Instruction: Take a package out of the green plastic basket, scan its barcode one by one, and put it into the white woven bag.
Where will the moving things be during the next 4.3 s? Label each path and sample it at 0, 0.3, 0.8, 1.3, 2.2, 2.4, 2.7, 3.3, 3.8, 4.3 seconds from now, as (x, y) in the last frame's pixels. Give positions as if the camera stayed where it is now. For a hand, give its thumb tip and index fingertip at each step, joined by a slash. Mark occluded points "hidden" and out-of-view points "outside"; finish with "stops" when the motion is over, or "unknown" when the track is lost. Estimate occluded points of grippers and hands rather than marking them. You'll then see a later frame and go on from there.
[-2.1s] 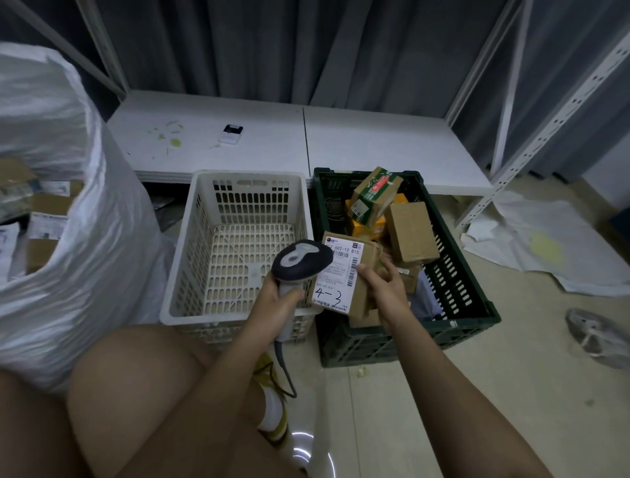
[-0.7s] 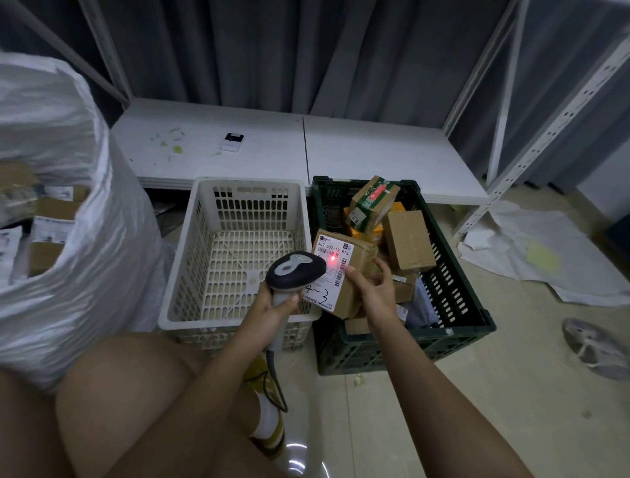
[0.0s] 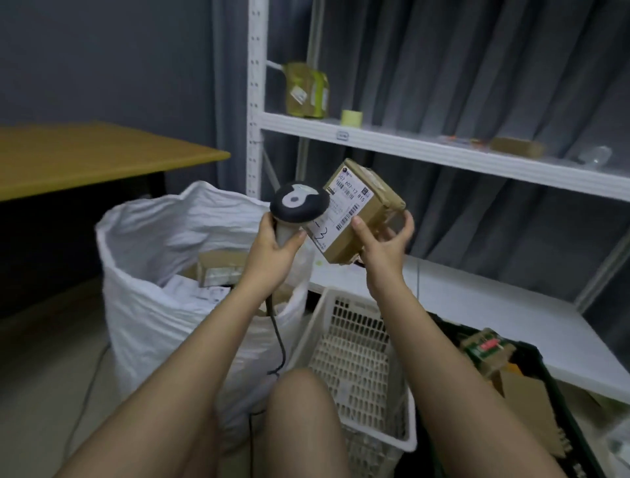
handheld barcode scanner: (297, 209) (237, 214) (388, 247) (427, 333) (416, 342) (412, 355) (407, 381) (394, 376) (393, 371) (400, 381)
cardboard box labeled 4-3: (354, 211) (257, 273) (158, 277) stops
cardboard box with green and red tape: (487, 352) (487, 352) (487, 352) (483, 346) (470, 370) (457, 397) (450, 414) (428, 415) (448, 423) (453, 412)
left hand: (302, 229)/(288, 207) (245, 235)/(226, 210) (390, 268)/(380, 249) (432, 348)/(423, 330) (421, 356)/(412, 339) (416, 370)/(407, 351) (410, 396)/(398, 376) (398, 392)/(388, 373) (395, 388)/(387, 368) (401, 396)/(392, 370)
right hand: (351, 219)/(402, 209) (266, 254)/(303, 222) (429, 315)/(438, 303) (473, 365)/(493, 373) (463, 387)/(505, 373) (442, 432)/(481, 398) (440, 422)/(439, 417) (435, 414)/(477, 427) (441, 401)/(466, 387) (471, 414)/(481, 396)

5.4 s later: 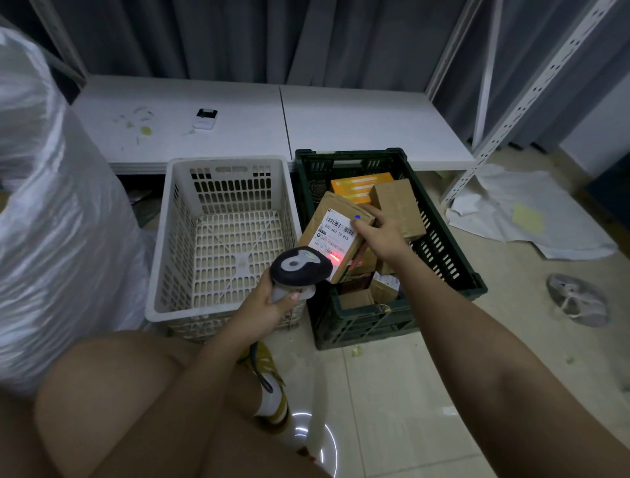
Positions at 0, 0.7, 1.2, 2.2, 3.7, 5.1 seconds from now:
handheld barcode scanner: (299, 272) (252, 208) outside (298, 134) (291, 190) (300, 193)
cardboard box with green and red tape: (336, 237) (311, 209) outside outside stops
brown and green box with printed Chinese characters: (353, 244) (353, 244) (353, 244) (353, 244) (348, 247) (369, 266)
left hand: (298, 291)/(287, 257) (261, 232)/(241, 202) outside (303, 158)/(285, 129) (293, 208)/(285, 185) (298, 211)/(294, 190)
right hand: (352, 219)/(360, 204) (329, 200)/(344, 184) outside (371, 228)/(370, 222) (360, 244)/(372, 250) (335, 279)/(364, 254)

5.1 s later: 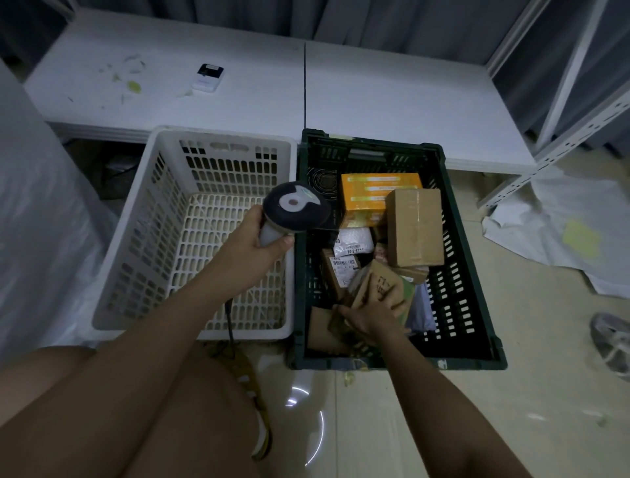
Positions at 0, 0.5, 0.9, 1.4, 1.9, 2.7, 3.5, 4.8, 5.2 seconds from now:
handheld barcode scanner: (294, 211) (299, 227) (266, 255) (256, 256) (241, 263) (249, 265) (259, 281) outside hidden
brown and green box with printed Chinese characters: (379, 296) (344, 264) (322, 261) (325, 251) (326, 271) (352, 231) (354, 235) (271, 58) outside
left hand: (290, 234)/(286, 209) (297, 248)/(284, 215) (272, 279)/(256, 252) (260, 284)/(246, 256) (247, 290)/(231, 262) (253, 293)/(241, 263) (257, 314)/(242, 264) outside unknown
right hand: (334, 306)/(376, 276) (354, 287)/(374, 245) (335, 292)/(351, 255) (277, 313)/(322, 261) (335, 308)/(348, 284) (346, 284)/(398, 245) (322, 307)/(415, 241) (134, 150)/(338, 6) unknown

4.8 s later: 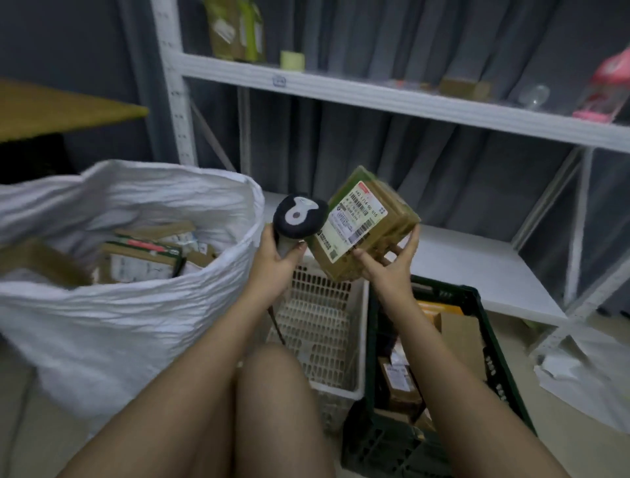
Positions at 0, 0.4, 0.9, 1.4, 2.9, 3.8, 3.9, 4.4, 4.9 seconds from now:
handheld barcode scanner: (298, 221) (92, 145) (201, 187) (418, 257) (353, 308) (353, 319) (349, 317) (351, 322) (356, 326)
brown and green box with printed Chinese characters: (362, 224) (244, 161) (195, 257) stops
long plain cardboard box: (463, 343) (463, 343) (463, 343) (463, 343) (391, 337) (388, 348) (395, 334) (391, 342) (389, 329)
left hand: (303, 241)/(289, 220) (113, 179)/(76, 145) (214, 212)/(191, 185) (418, 276)/(408, 258) (359, 320)/(345, 303) (356, 337)/(345, 317) (353, 336)/(342, 315) (355, 339)/(342, 315) (356, 345)/(346, 319)
right hand: (353, 249)/(416, 220) (195, 168)/(269, 131) (283, 234)/(295, 209) (463, 349)/(470, 337) (416, 344)/(408, 348) (402, 353)/(418, 322) (415, 325)/(436, 303) (400, 321)/(404, 297) (399, 307)/(408, 297)

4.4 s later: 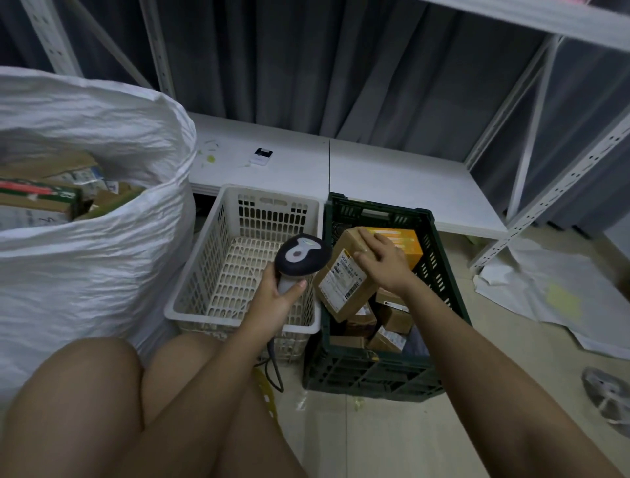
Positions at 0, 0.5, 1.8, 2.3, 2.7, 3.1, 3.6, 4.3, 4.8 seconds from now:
handheld barcode scanner: (300, 260) (306, 264) (286, 231) outside outside (133, 101) (336, 223) (331, 258) (327, 246)
long plain cardboard box: (348, 274) (346, 261) (338, 234) (209, 93) (120, 166) (114, 177) stops
small dark brown taped box: (361, 317) (361, 317) (361, 317) (361, 317) (361, 317) (361, 317) (361, 317) (353, 302) (380, 277)
left hand: (305, 279)/(290, 253) (307, 284)/(295, 258) (293, 252)/(278, 224) outside outside (152, 141)/(112, 98) (341, 239)/(327, 218) (335, 269)/(326, 261) (333, 257)/(322, 246)
right hand: (355, 253)/(361, 227) (355, 238)/(365, 226) (361, 210)/(368, 196) (198, 26)/outside (79, 171)/(91, 140) (255, 182)/(243, 177) (384, 290)/(380, 289) (340, 320)/(370, 305) (379, 299)/(407, 274)

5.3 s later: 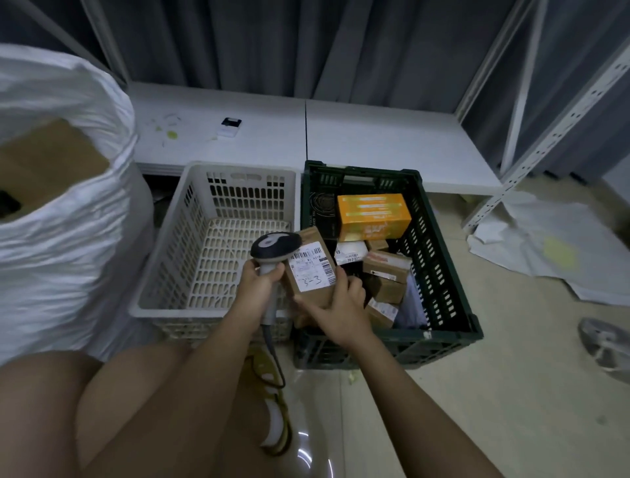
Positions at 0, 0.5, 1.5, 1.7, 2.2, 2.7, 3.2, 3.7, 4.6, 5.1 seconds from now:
handheld barcode scanner: (274, 252) (268, 251) (276, 248) (277, 248) (275, 248) (268, 225) outside outside (288, 148) (316, 182)
small dark brown taped box: (310, 268) (305, 275) (318, 242) (318, 242) (315, 243) (316, 223) (94, 22) outside hidden hidden
left hand: (283, 264)/(268, 255) (275, 260)/(263, 257) (279, 265)/(263, 239) (280, 265)/(265, 239) (278, 266)/(263, 240) (272, 246)/(254, 218) outside unknown
right hand: (295, 295)/(335, 266) (319, 245)/(323, 253) (327, 242)/(341, 223) (324, 242)/(338, 222) (322, 244)/(337, 226) (321, 223)/(343, 210) (92, 43)/(185, 11) outside (374, 238)/(368, 232) (349, 231)/(359, 214)

